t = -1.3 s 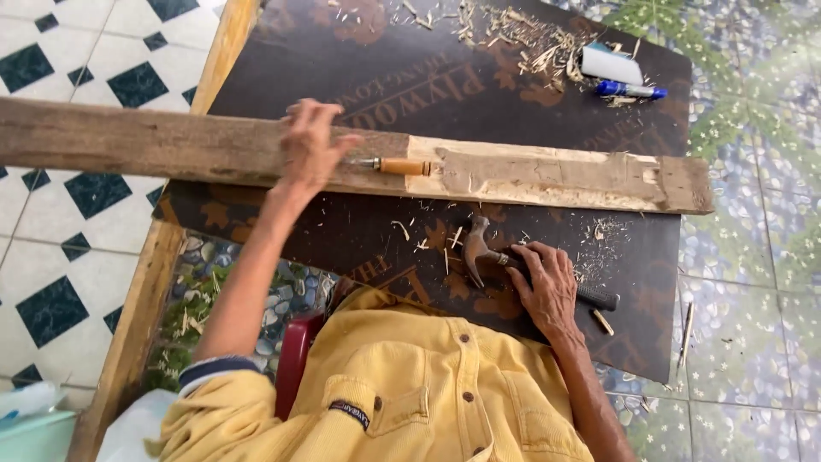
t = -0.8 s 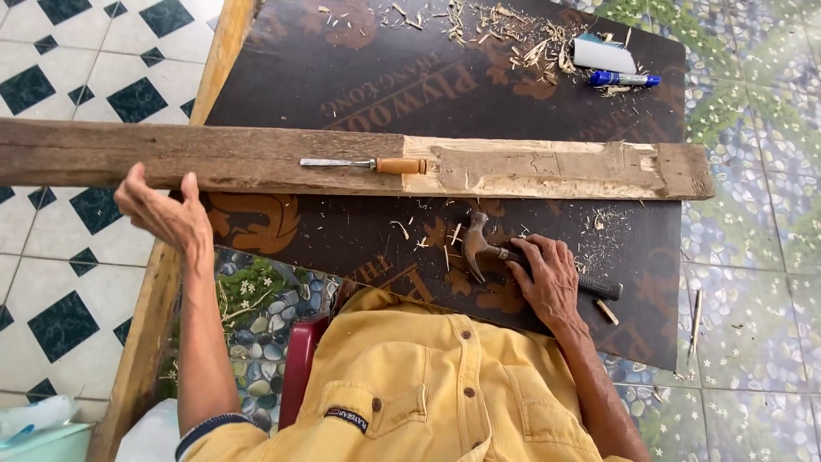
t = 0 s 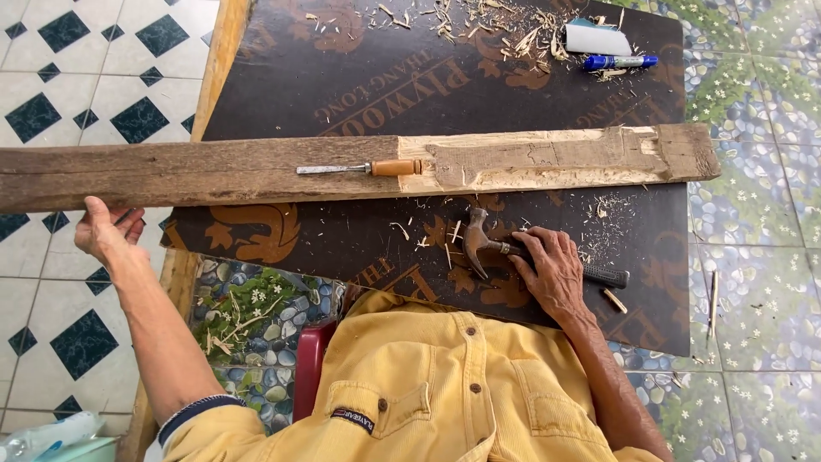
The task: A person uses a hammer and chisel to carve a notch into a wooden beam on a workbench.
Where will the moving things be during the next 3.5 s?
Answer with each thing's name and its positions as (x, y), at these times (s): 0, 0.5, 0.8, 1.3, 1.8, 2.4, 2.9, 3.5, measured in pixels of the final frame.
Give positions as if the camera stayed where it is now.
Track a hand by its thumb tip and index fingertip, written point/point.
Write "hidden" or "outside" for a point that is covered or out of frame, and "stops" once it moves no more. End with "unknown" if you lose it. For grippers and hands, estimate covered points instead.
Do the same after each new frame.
long wooden beam: (357, 168) (356, 175) (360, 174) (368, 181) stops
wooden-handled chisel: (362, 168) (362, 168) (362, 168) (362, 168) (362, 168) (386, 173) (387, 167) (383, 167)
left hand: (92, 199)/(102, 206) (100, 200)/(92, 207) (111, 220)/(98, 224) (127, 249)/(108, 262) (330, 180)/(318, 155) (412, 168)/(402, 160) (417, 161)/(400, 153) (416, 157)/(402, 140)
right hand: (512, 257)/(518, 233) (513, 258)/(517, 234) (516, 250)/(520, 224) (516, 249)/(520, 223) (515, 247)/(519, 224) (513, 245)/(519, 222) (512, 246)/(518, 223) (520, 251)/(545, 207)

